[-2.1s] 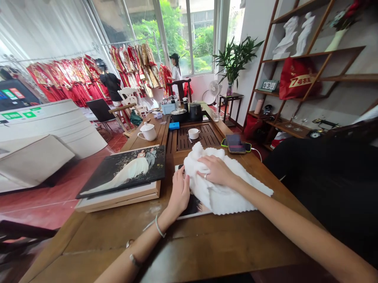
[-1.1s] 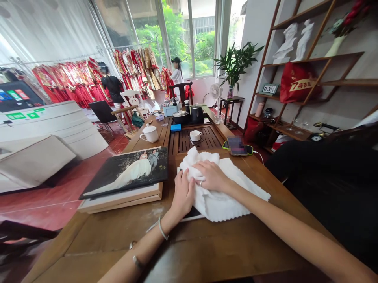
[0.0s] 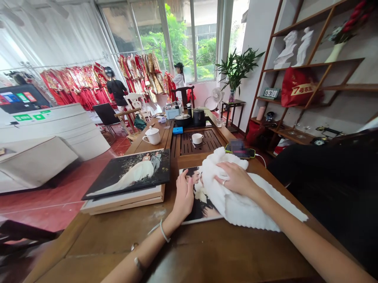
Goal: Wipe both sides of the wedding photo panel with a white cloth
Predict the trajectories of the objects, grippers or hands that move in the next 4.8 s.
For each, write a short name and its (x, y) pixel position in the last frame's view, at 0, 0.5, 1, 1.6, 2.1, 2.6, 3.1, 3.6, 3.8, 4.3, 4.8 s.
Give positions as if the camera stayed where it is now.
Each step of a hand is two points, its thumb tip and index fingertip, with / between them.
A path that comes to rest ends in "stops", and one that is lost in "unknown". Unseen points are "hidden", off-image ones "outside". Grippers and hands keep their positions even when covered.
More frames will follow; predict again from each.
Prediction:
white cloth: (243, 191) (224, 190) (234, 189) (234, 189) (228, 187) (226, 205) (219, 193) (231, 212) (240, 201) (223, 195) (246, 211)
left hand: (190, 179)/(188, 171) (192, 181)/(190, 172) (190, 179)/(189, 171) (195, 181)/(191, 171) (190, 179)/(188, 170) (193, 181)/(197, 178) (190, 179)/(190, 173) (186, 177)/(191, 177) (185, 177)/(190, 175) (183, 175)/(186, 170) (184, 176)/(187, 169)
right hand: (216, 177)/(215, 167) (199, 181)/(198, 170) (210, 177)/(208, 167) (209, 178)/(207, 168) (201, 178)/(201, 168) (200, 199)/(196, 187) (194, 188)/(189, 178) (206, 204)/(198, 191) (215, 187)/(211, 176) (197, 188)/(192, 177) (220, 201)/(213, 188)

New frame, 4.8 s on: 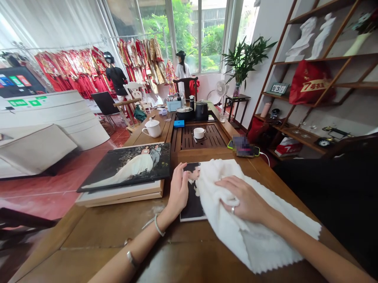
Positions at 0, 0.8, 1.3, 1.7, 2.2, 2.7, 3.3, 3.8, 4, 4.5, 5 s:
white cloth: (248, 212) (219, 190) (254, 196) (251, 199) (240, 204) (253, 196) (240, 194) (233, 203) (238, 198) (231, 206) (243, 194)
right hand: (222, 199)/(214, 186) (194, 183)/(189, 172) (227, 182)/(222, 171) (229, 189)/(221, 179) (215, 195)/(208, 183) (226, 177)/(223, 167) (215, 183)/(211, 172) (207, 197)/(201, 186) (212, 187)/(209, 178) (204, 203)/(198, 191) (215, 179)/(213, 170)

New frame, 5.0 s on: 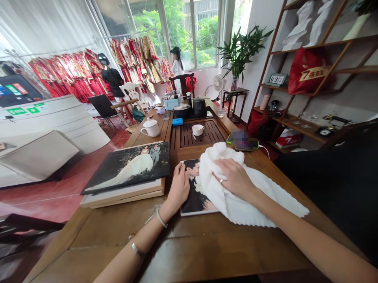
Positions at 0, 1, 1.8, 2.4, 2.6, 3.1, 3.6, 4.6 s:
white cloth: (242, 187) (240, 187) (244, 190) (244, 187) (242, 183) (232, 198) (252, 187) (259, 198)
right hand: (215, 174)/(212, 165) (210, 181)/(207, 168) (211, 180)/(211, 162) (217, 181)/(211, 170) (214, 171)/(211, 161) (206, 199)/(197, 186) (223, 174)/(219, 164) (232, 192)/(223, 180)

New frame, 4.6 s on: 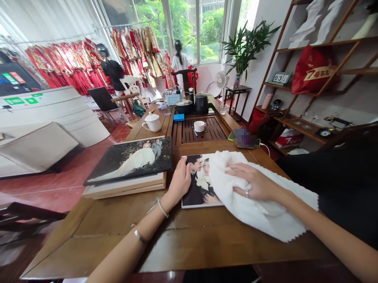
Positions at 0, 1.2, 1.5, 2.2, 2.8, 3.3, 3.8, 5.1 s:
white cloth: (259, 193) (244, 179) (229, 183) (255, 186) (236, 190) (265, 194) (280, 200) (273, 228)
wedding photo panel with white back and yellow stand: (213, 179) (213, 179) (213, 179) (213, 179) (213, 179) (212, 179) (212, 184) (245, 156)
left hand: (189, 165)/(189, 158) (188, 165)/(189, 158) (189, 164)/(190, 158) (188, 164)/(188, 157) (187, 163)/(188, 157) (190, 172)/(185, 162) (192, 176)/(194, 174) (210, 161)/(204, 155)
right hand: (232, 187)/(224, 176) (218, 169)/(215, 159) (203, 182)/(197, 171) (226, 169)/(223, 159) (206, 186)/(200, 175) (234, 174)/(232, 164) (242, 177)/(239, 169) (248, 176)/(248, 174)

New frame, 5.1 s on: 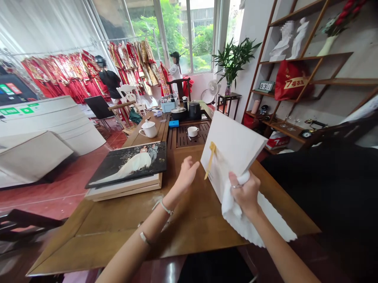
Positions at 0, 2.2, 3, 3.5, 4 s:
white cloth: (250, 214) (273, 170) (241, 176) (242, 175) (233, 172)
wedding photo panel with white back and yellow stand: (229, 156) (210, 179) stops
left hand: (201, 162)/(196, 157) (185, 173)/(186, 174) (187, 178)/(184, 169) (185, 177)/(177, 167) (196, 200)/(180, 168)
right hand: (231, 172)/(232, 171) (262, 142)/(264, 139) (207, 166)/(209, 156) (207, 167)/(209, 157) (201, 173)/(199, 162)

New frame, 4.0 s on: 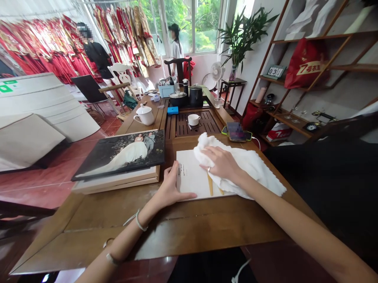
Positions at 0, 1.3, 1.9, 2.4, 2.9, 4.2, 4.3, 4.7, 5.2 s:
white cloth: (237, 167) (234, 170) (223, 169) (231, 187) (228, 188) (237, 183) (230, 181) (228, 186) (228, 193)
left hand: (196, 196)/(178, 160) (192, 192)/(174, 157) (193, 191)/(172, 156) (193, 191)/(172, 156) (194, 191)/(172, 156) (195, 183)/(184, 160) (195, 183)/(184, 158) (196, 189)/(181, 155) (178, 175)/(183, 160)
right hand: (202, 166)/(200, 154) (214, 182)/(207, 167) (187, 177)/(181, 161) (211, 162)/(206, 153) (207, 183)/(200, 179) (212, 167)/(203, 161) (203, 169)/(195, 164) (202, 176)/(195, 173) (198, 188)/(191, 184)

